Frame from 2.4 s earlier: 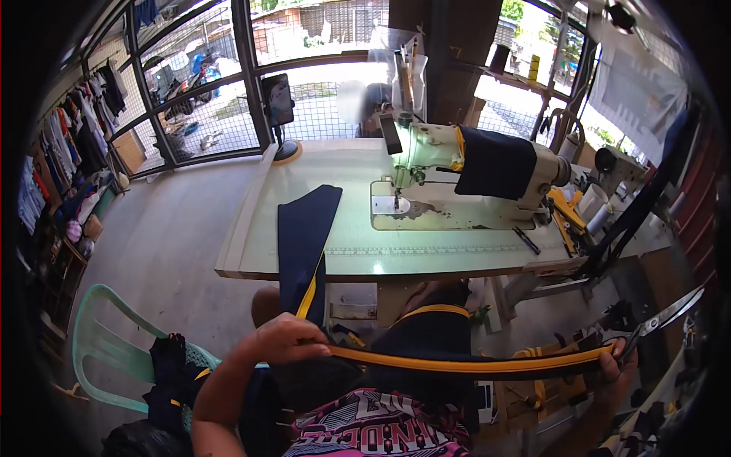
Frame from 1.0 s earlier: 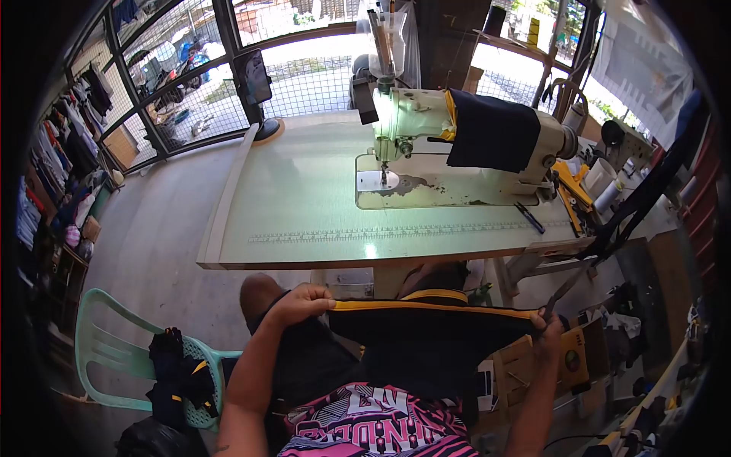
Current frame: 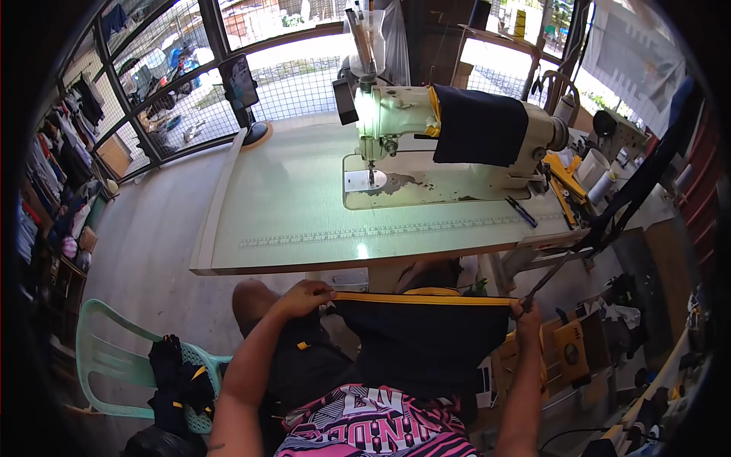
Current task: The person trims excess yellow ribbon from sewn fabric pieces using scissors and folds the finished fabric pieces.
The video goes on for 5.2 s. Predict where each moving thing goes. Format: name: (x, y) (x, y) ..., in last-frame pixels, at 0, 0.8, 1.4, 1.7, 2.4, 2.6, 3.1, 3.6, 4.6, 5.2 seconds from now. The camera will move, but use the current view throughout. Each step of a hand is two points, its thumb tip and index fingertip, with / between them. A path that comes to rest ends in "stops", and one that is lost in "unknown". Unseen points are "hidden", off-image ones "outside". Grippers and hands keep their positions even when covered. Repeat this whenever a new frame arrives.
large metal scissors: (543, 283) (363, 352) (340, 355) (341, 355) (342, 357) (342, 357) (341, 357) (339, 357) (393, 248) (464, 240)
navy fabric piece with yellow ribbon: (425, 331) (402, 328) (398, 332) (399, 332) (402, 333) (401, 333) (401, 333) (400, 334) hidden hidden
navy fabric piece with yellow ribbon: (299, 356) (299, 356) hidden hidden hidden hidden hidden hidden (328, 348) (374, 339)
left hand: (332, 296)/(330, 299) (322, 301)/(326, 293) (316, 310)/(319, 297) (315, 314)/(319, 307) (317, 308)/(320, 305) (318, 308)/(320, 305) (318, 311)/(318, 305) (317, 310)/(319, 304) (339, 304)/(337, 297) (373, 322)/(370, 316)
right hand: (514, 305)/(519, 305) (377, 369)/(382, 389) (342, 367)/(350, 386) (345, 368)/(351, 386) (346, 370)/(354, 388) (344, 371)/(351, 388) (337, 373)/(347, 387) (338, 376)/(350, 389) (344, 326)/(362, 305) (404, 325)/(426, 306)

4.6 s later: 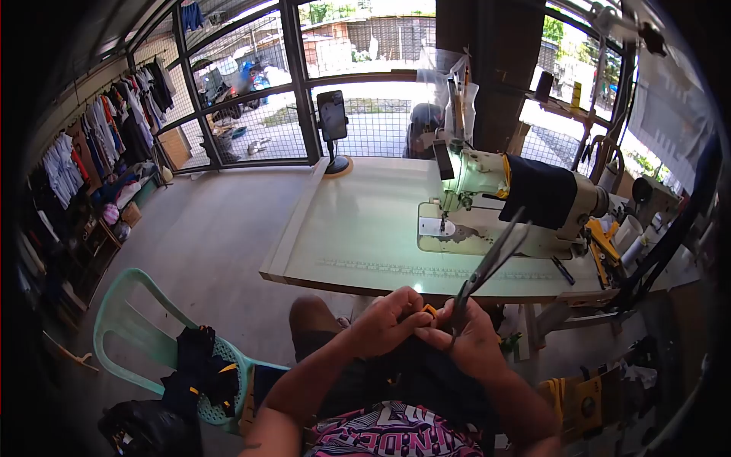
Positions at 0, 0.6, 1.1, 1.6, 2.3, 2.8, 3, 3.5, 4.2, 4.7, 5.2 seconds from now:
large metal scissors: (475, 280) (526, 280) (587, 294) (642, 348) (565, 325) (445, 363) (409, 361) (390, 350) (440, 366) (540, 268) (519, 251)
navy fabric piece with yellow ribbon: (417, 348) (449, 350) (465, 361) (476, 401) (460, 362) (447, 361) (448, 358) (445, 356) (460, 363) stops
left hand: (423, 319)/(421, 314) (445, 338)/(441, 334) (410, 340)/(400, 338) (364, 378)/(367, 369) (393, 324)/(392, 327) (387, 325)/(388, 327) (384, 323)/(386, 322) (384, 321)/(381, 318) (384, 326)/(380, 315) (458, 343)/(453, 333) (445, 347)/(437, 336)
right hand: (426, 336)/(444, 321) (472, 340)/(491, 327) (538, 340)/(557, 332) (591, 382)/(606, 377) (544, 336)/(550, 337) (448, 389)/(451, 394) (414, 368)/(413, 386) (386, 356)/(388, 379) (445, 391)/(452, 401) (541, 294)/(552, 301) (524, 268)/(531, 268)

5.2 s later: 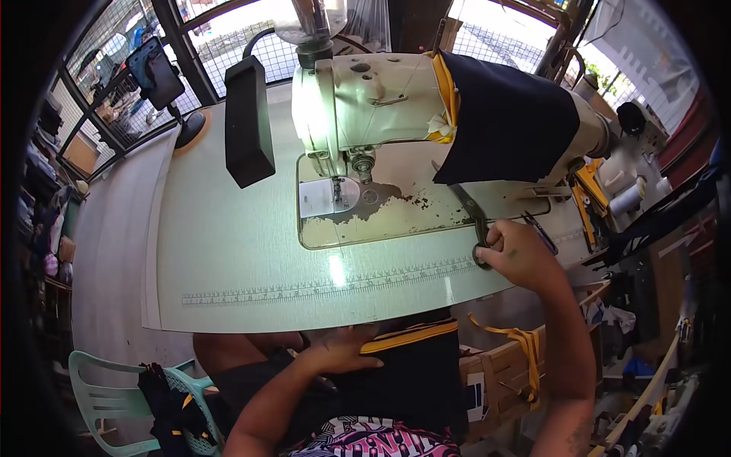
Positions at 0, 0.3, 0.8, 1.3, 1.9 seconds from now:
stack of navy yellow-trimmed fabric pieces: (409, 375) (409, 375) (407, 371) (421, 393) (316, 448)
left hand: (380, 365)/(369, 341) (387, 357)/(382, 328) (388, 380)/(388, 356) (391, 408)/(393, 398) (246, 448)/(234, 439)
right hand: (486, 254)/(497, 252) (444, 340)/(447, 324) (436, 360)/(438, 348) (461, 393)/(458, 386) (405, 441)/(389, 434)

